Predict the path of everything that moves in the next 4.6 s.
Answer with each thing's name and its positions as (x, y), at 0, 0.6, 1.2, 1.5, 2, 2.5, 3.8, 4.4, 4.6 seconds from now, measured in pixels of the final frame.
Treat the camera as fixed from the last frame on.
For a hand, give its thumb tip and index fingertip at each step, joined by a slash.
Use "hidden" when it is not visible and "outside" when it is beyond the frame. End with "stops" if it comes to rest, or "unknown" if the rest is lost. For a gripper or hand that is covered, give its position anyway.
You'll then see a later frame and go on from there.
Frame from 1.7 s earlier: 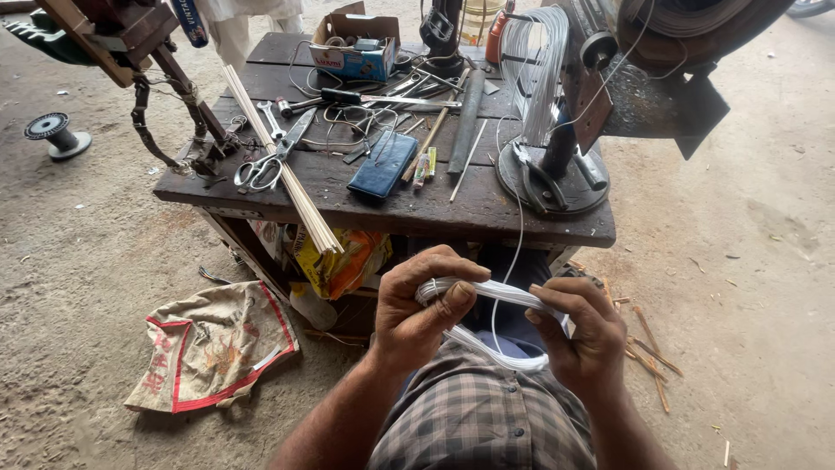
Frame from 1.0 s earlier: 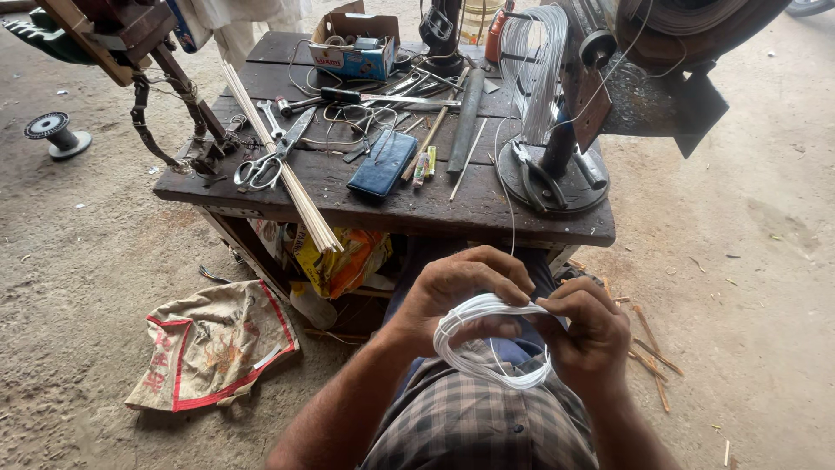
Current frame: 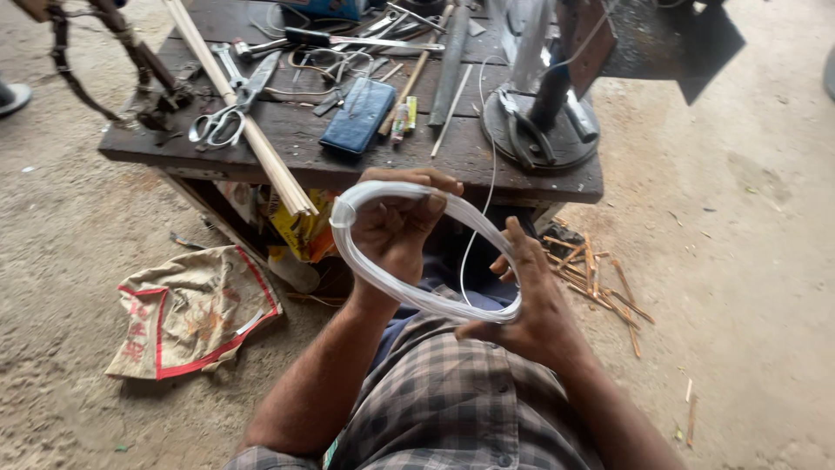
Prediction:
white wire coil: (425, 252) (448, 252) (441, 255) (446, 252) (479, 225) (470, 225) (481, 224) (490, 223) (476, 210)
left hand: (441, 202)/(426, 185) (427, 295)/(428, 180) (382, 236)/(404, 211) (352, 272)/(399, 186) (457, 255)/(465, 227) (411, 215)/(425, 205) (437, 229)/(448, 214) (476, 245)/(475, 224) (459, 235)/(458, 213)
right hand: (464, 338)/(514, 222) (474, 312)/(514, 235) (487, 297)/(518, 247) (480, 306)/(513, 238) (487, 293)/(537, 235) (486, 290)/(541, 235) (482, 296)/(550, 231) (484, 295)/(545, 234) (498, 311)/(555, 229)

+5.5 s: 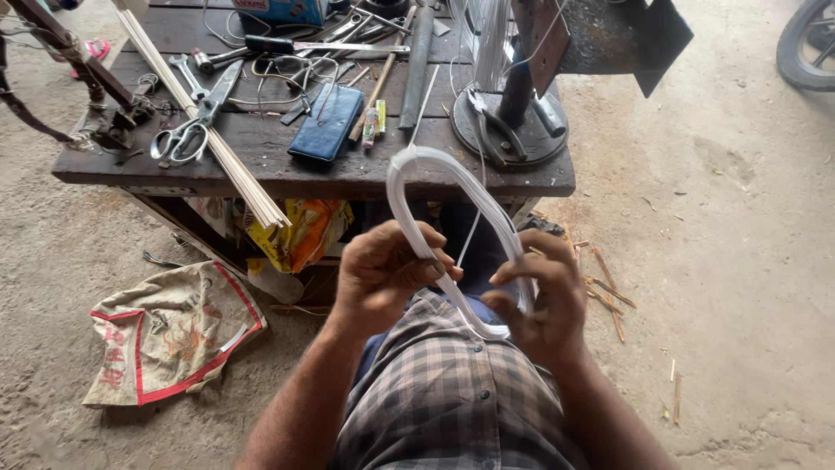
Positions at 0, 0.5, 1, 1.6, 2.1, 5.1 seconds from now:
white wire coil: (459, 243) (501, 284) (554, 244) (714, 207) (711, 221) (645, 217)
left hand: (433, 269)/(438, 244) (481, 324)/(485, 308) (498, 223)/(519, 202) (585, 65)/(584, 42) (538, 49)/(535, 35) outside
right hand: (486, 293)/(511, 264) (522, 246)/(529, 238) (579, 234)/(633, 191) (795, 138)/(786, 111) (790, 169)/(778, 139) (727, 157)/(700, 118)

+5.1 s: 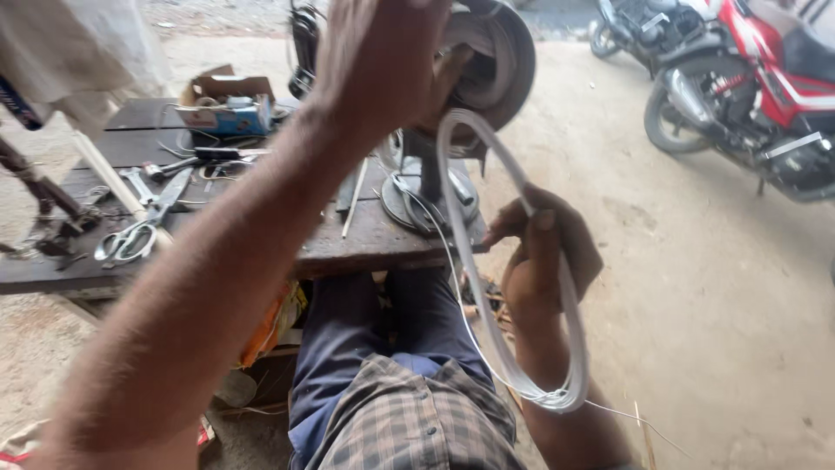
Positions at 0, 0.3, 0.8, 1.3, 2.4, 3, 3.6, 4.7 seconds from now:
white wire coil: (513, 261) (511, 211) (483, 275) (463, 295) (468, 274) (497, 239) (467, 285) (533, 275)
left hand: (441, 48)/(441, 7) (430, 178)/(442, 133) (445, 182)/(431, 152) (424, 186)/(422, 160) (421, 173)/(410, 162) (432, 135)/(430, 113) (352, 93)/(452, 161) (494, 265)/(466, 204)
right hand: (548, 213)/(528, 190) (557, 160)/(537, 133) (513, 187)/(532, 166) (485, 177)/(502, 169) (485, 158)/(507, 157) (525, 149)/(527, 132) (496, 240)/(508, 212) (577, 228)/(574, 209)

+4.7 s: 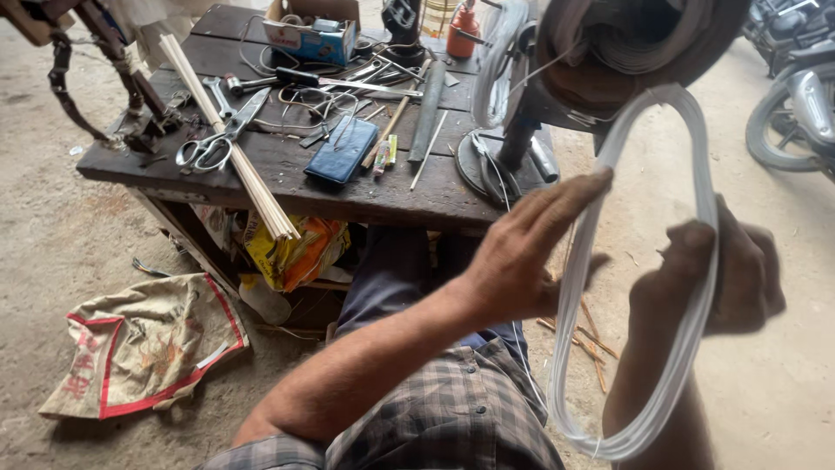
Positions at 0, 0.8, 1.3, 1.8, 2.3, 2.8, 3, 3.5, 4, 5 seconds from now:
white wire coil: (634, 272) (590, 266) (597, 284) (595, 301) (596, 301) (608, 305) (596, 301) (590, 308) (597, 303) (590, 309)
small glue tube: (381, 158) (381, 158) (381, 158) (381, 158) (395, 159) (274, 89) (221, 92) (228, 108) (228, 108) hidden
small yellow box: (391, 149) (391, 149) (391, 149) (391, 149) (391, 149) (391, 149) (391, 149) (391, 149) (406, 140) (227, 107)
left hand: (601, 253)/(593, 178) (575, 175)/(573, 139) (541, 223)/(537, 204) (393, 176)/(370, 175) (386, 155)/(387, 151) (279, 103)/(279, 110) (226, 104)/(228, 111) (342, 130)/(338, 126) (400, 157)/(399, 150) (216, 114)/(207, 99)
right hand: (711, 231)/(710, 208) (656, 212)/(666, 197) (663, 222)/(674, 207) (641, 254)/(658, 233) (634, 257)/(653, 238) (652, 268)/(665, 246) (638, 277)/(651, 254) (628, 272)/(641, 254) (636, 268)/(651, 253) (625, 280)/(639, 261)

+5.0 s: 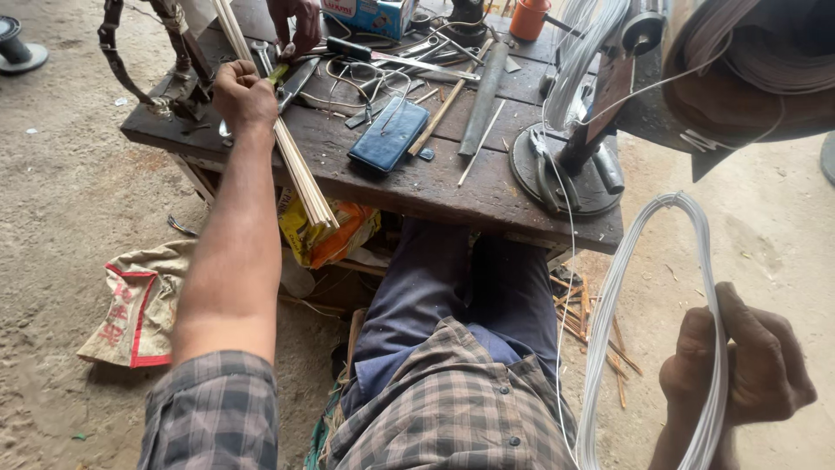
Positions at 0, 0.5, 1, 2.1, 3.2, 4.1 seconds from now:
white wire coil: (652, 339) (646, 318) (660, 288) (632, 272) (675, 196) (667, 190)
small yellow box: (278, 73) (297, 67) stops
left hand: (265, 79)/(257, 61) (573, 237)/(573, 196) (672, 156)/(663, 110) (646, 109)/(658, 86) (646, 90)/(639, 77) (635, 106)/(615, 117)
right hand: (701, 316)/(720, 296) (723, 238)/(725, 221) (737, 206)/(759, 199) (732, 151)/(766, 140) (762, 100)/(799, 68) (766, 115)/(791, 35)

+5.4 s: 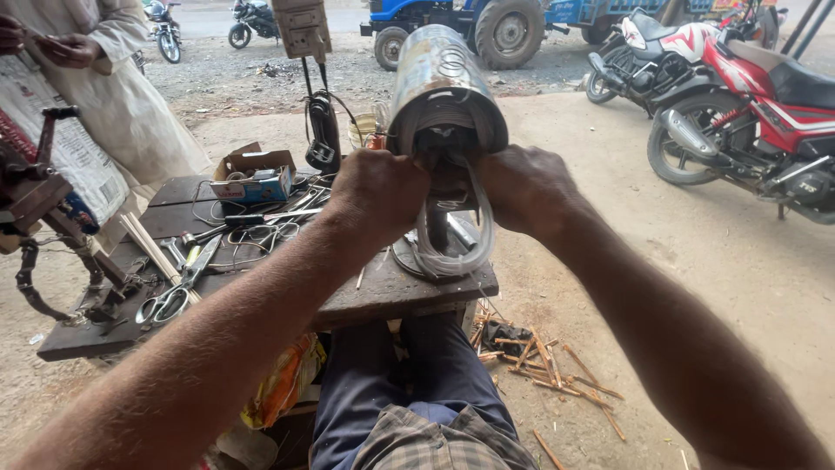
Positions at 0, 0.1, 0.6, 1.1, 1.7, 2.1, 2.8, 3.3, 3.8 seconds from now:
white wire coil: (455, 219) (452, 222) (437, 226) (450, 224) (482, 193) (491, 198) (468, 194) (478, 199) (499, 177)
left hand: (408, 190)/(409, 174) (408, 195)/(408, 177) (413, 185)/(395, 177) (449, 198)/(403, 202) (436, 192)/(414, 183) (447, 188)/(423, 170) (436, 180)/(414, 179) (438, 188)/(413, 182) (452, 167)/(432, 164)
right hand: (471, 191)/(469, 167) (463, 188)/(463, 154) (446, 190)/(465, 136) (465, 189)/(480, 161) (503, 179)/(508, 167) (480, 184)/(473, 144) (496, 182)/(499, 155) (463, 197)/(470, 153) (483, 165)/(491, 157)

